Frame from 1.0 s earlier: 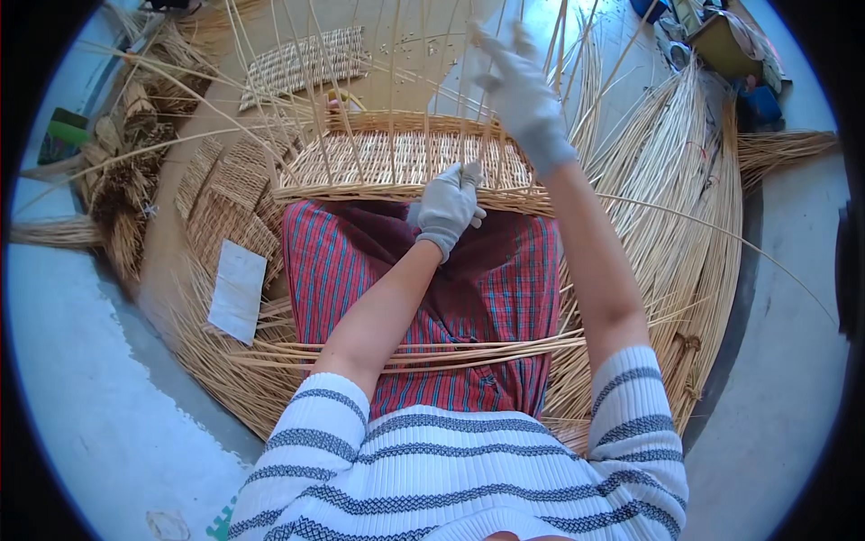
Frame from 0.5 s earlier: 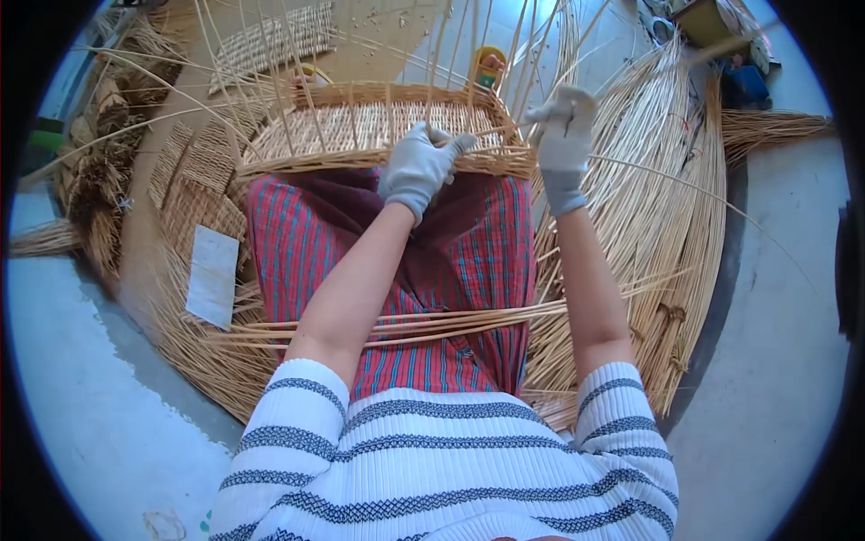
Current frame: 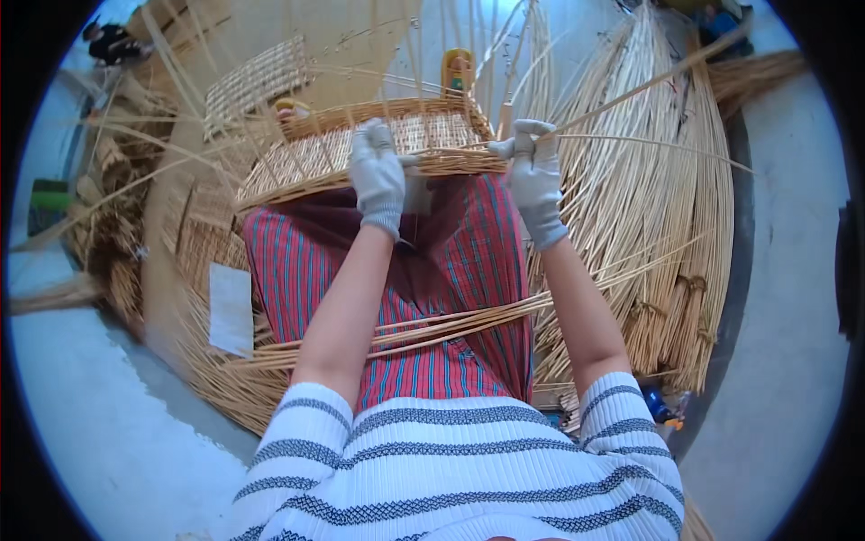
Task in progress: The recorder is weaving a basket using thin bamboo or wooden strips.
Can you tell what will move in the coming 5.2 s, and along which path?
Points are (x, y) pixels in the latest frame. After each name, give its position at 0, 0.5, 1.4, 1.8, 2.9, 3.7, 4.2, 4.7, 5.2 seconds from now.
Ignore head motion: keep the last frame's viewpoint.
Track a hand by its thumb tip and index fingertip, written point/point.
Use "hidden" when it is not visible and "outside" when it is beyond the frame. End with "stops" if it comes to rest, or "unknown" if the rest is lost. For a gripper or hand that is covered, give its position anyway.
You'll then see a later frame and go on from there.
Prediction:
rectangular woven basket: (368, 146) (370, 154) (373, 150) (375, 153) (358, 149) (358, 149) (358, 149) (358, 149) (341, 149)
long thin weaving strip: (615, 103) (617, 108) (614, 140) (479, 60) hidden (621, 90) stops
small tape measure: hidden hidden hidden hidden hidden (411, 209) (472, 161) (533, 117) (503, 118)
left hand: (394, 126)/(392, 124) (421, 107)/(440, 111) (477, 128)/(476, 145) (481, 133)/(477, 149) (395, 264)/(403, 264) (413, 251)/(397, 209) (358, 239)/(362, 232) (212, 165)/(236, 167) (207, 183)/(241, 171)
right hand: (518, 133)/(516, 127) (515, 126)/(515, 122) (568, 133)/(570, 133) (490, 28)/(494, 22) (411, 244)/(409, 239) (418, 180)/(408, 183) (348, 265)/(338, 222) (518, 107)/(515, 110) (508, 124)/(508, 132)

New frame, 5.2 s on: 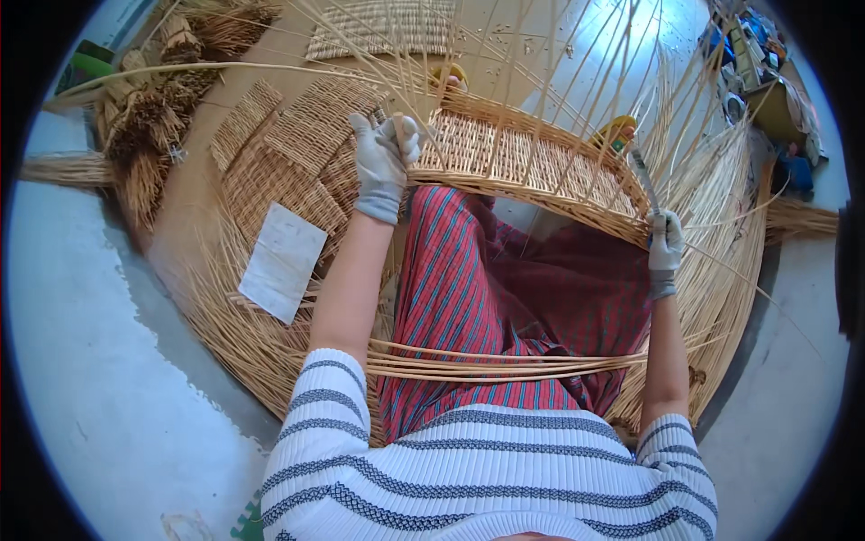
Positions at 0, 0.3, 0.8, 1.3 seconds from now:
small tape measure: (654, 206) (653, 200) (518, 143) (510, 133)
left hand: (346, 115)/(404, 126) (346, 115)/(401, 119) (358, 99)/(412, 126) (384, 111)/(408, 124)
right hand: (658, 214)/(651, 218) (654, 206)/(649, 213) (519, 145)/(536, 147) (506, 139)/(525, 142)

